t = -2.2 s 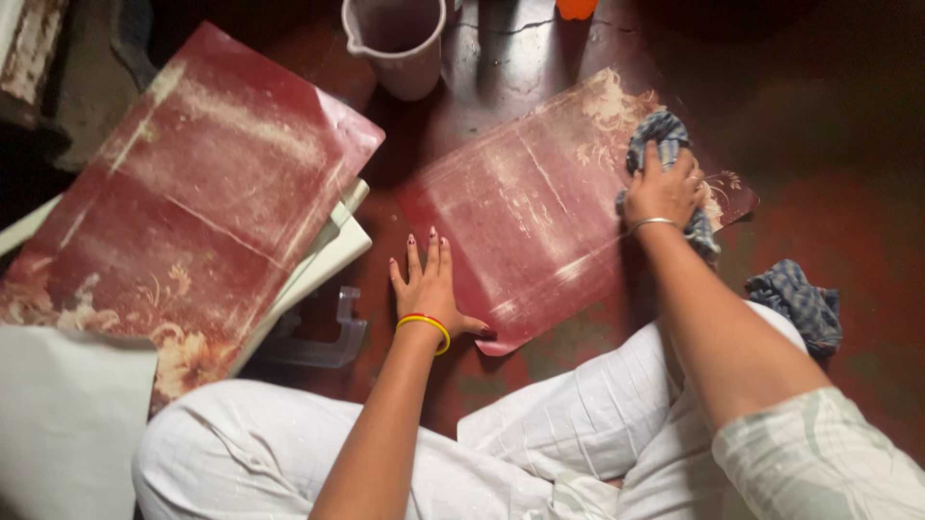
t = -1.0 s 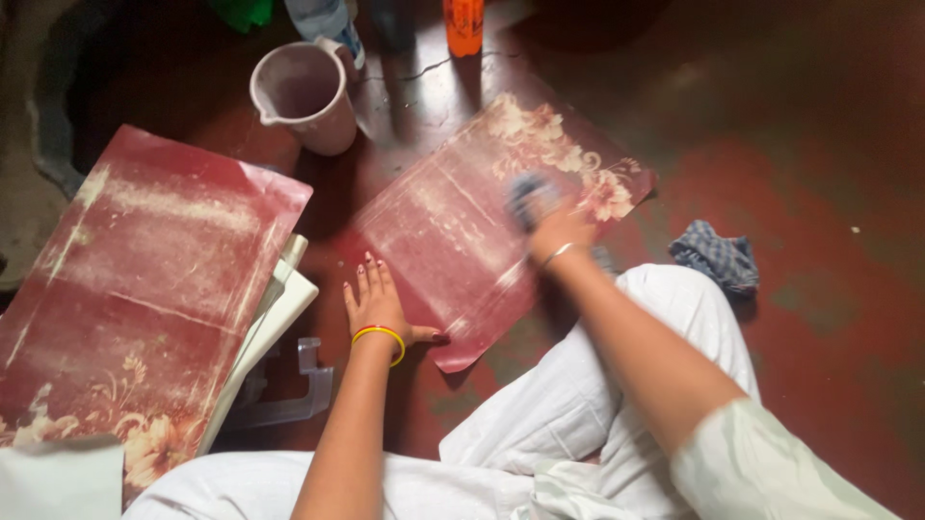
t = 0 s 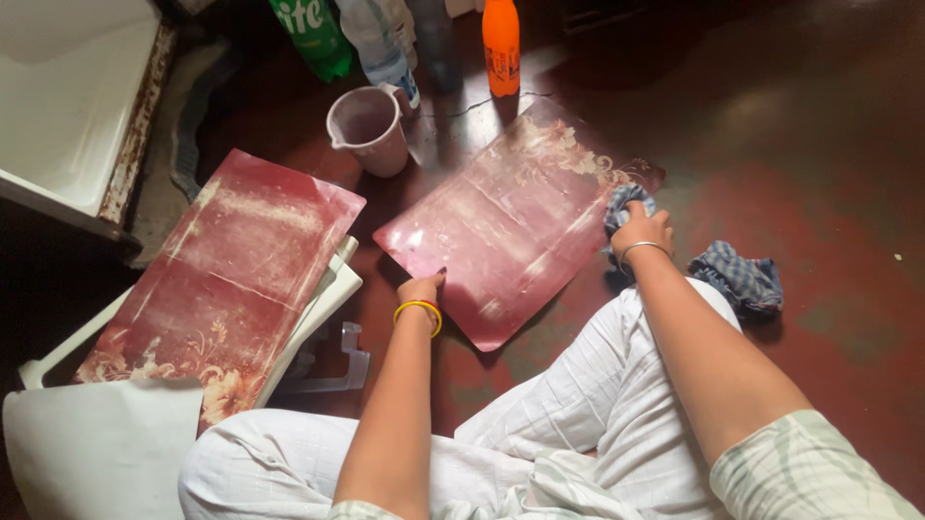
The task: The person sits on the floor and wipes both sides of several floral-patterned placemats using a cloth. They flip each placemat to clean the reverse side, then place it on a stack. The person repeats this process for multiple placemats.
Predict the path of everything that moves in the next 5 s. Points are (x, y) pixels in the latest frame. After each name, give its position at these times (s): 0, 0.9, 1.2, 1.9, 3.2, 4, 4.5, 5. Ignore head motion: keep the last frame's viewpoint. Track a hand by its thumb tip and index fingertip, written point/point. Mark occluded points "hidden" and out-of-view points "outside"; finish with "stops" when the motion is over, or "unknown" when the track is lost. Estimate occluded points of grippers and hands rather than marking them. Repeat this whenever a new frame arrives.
red floral placemat with white back: (509, 220) (532, 194) (528, 238) (496, 259) (485, 236) (499, 242) (493, 246) (486, 247)
blue checkered cloth: (627, 214) (654, 193) (673, 215) (636, 201) (441, 293) (429, 269) (540, 160) (443, 294)
left hand: (444, 270)/(438, 278) (456, 226)/(468, 226) (441, 285)/(462, 281) (442, 355)/(422, 287) (450, 375)/(392, 300) (444, 353)/(388, 285) (444, 350)/(381, 278) (428, 350)/(376, 277)
right hand: (622, 234)/(628, 203) (665, 173)/(653, 172) (684, 206)/(718, 201) (626, 208)/(649, 179) (442, 324)/(418, 293) (425, 292)/(396, 275) (536, 190)/(521, 157) (439, 315)/(413, 290)

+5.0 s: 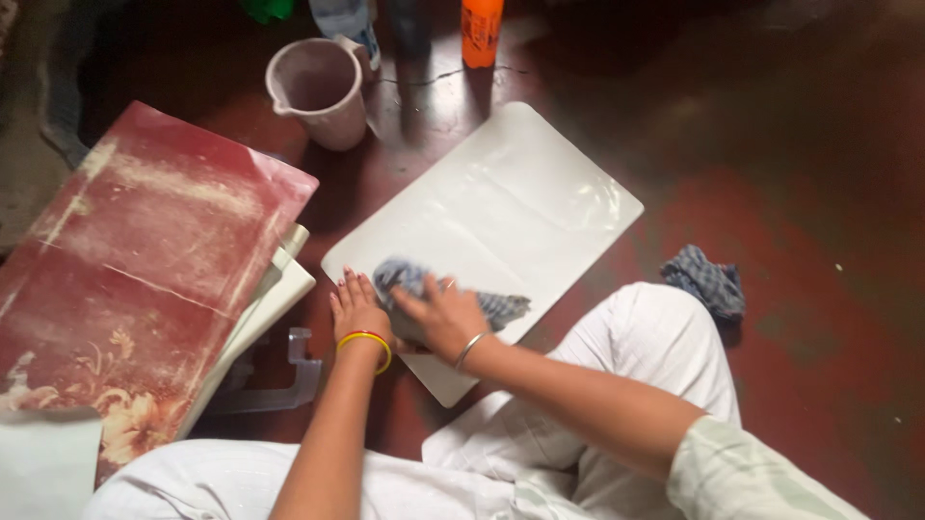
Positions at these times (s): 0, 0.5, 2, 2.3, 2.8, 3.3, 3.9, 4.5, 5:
red floral placemat with white back: (481, 241) (474, 251) (502, 230) (496, 242) (495, 241) (490, 244) (502, 234) (502, 236) (493, 234)
blue checkered cloth: (434, 293) (612, 192) (401, 249) (529, 197) (450, 320) (621, 205) (428, 282) (576, 136) (436, 287)
left hand: (410, 351)/(354, 267) (426, 361)/(352, 276) (429, 361)/(358, 291) (442, 383)/(355, 297) (436, 377)/(352, 291) (441, 379)/(354, 293) (434, 369)/(366, 300) (439, 380)/(361, 290) (433, 373)/(356, 288)
right hand: (428, 317)/(399, 287) (589, 216)/(605, 183) (389, 264)/(357, 245) (523, 201)/(521, 178) (446, 344)/(405, 326) (598, 227)/(619, 196) (419, 313)/(387, 296) (562, 152)/(556, 122) (431, 315)/(396, 285)

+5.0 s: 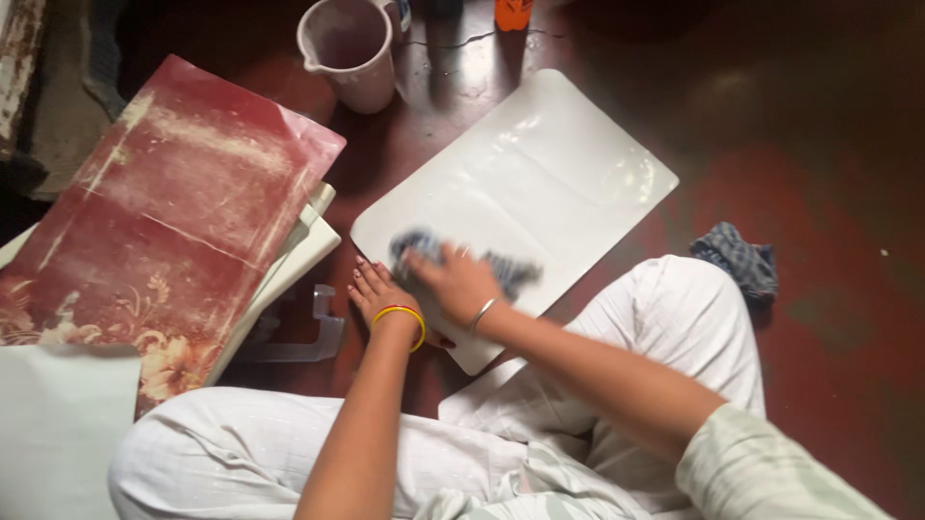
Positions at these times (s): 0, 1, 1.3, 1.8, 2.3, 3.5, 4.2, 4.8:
red floral placemat with white back: (512, 209) (531, 212) (532, 218) (543, 206) (553, 214) (616, 109) (515, 211) (527, 233)
blue checkered cloth: (451, 260) (717, 202) (709, 203) (708, 207) (710, 208) (626, 193) (588, 188) (633, 223)
left hand: (445, 345)/(372, 258) (468, 351)/(385, 263) (467, 314)/(381, 266) (440, 270)/(415, 267) (446, 280)/(439, 282) (458, 226)/(491, 194) (459, 312)/(468, 310) (480, 271)/(480, 271)
right hand: (444, 287)/(411, 256) (673, 225)/(728, 193) (670, 224)/(721, 186) (670, 230)/(720, 189) (672, 230)/(723, 190) (650, 178)/(641, 165) (598, 189)/(601, 147) (637, 208)/(631, 197)

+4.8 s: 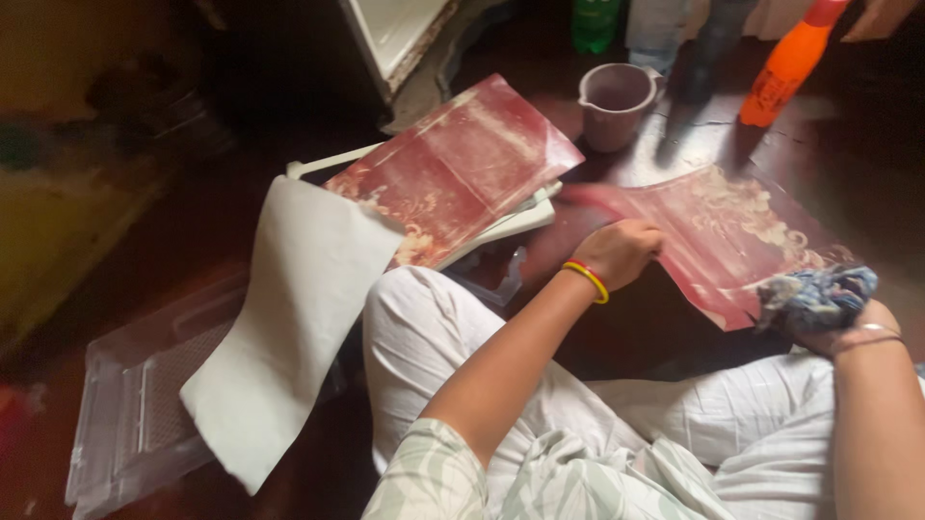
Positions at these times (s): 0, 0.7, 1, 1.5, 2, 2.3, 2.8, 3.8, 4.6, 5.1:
red floral placemat with white back: (708, 238) (626, 229) (517, 203) (434, 287) (406, 267) (333, 288) (317, 294) stops
worn red floral placemat: (451, 170) (451, 170) (451, 170) (451, 170) (451, 170) (451, 170) (451, 170) (447, 160) (443, 113) (651, 162)
blue checkered cloth: (812, 298) (709, 242) (598, 240) (490, 320) (470, 320) (518, 312) (573, 286) (601, 273) (619, 259) (757, 252)
left hand: (653, 253)/(654, 252) (505, 205)/(512, 196) (383, 216)/(395, 210) (559, 240)/(576, 215) (559, 219)/(564, 189) (469, 219)/(458, 191) (474, 215)/(464, 201) (506, 196)/(504, 190) (481, 125)/(481, 103) (684, 214)/(691, 186)
right hand: (823, 283)/(819, 273) (733, 224)/(726, 217) (625, 229)/(612, 225) (502, 281)/(496, 281) (482, 314)/(479, 278) (527, 299)/(512, 275) (584, 263)/(579, 254) (611, 252)/(607, 246) (628, 240)/(623, 233) (788, 230)/(771, 227)

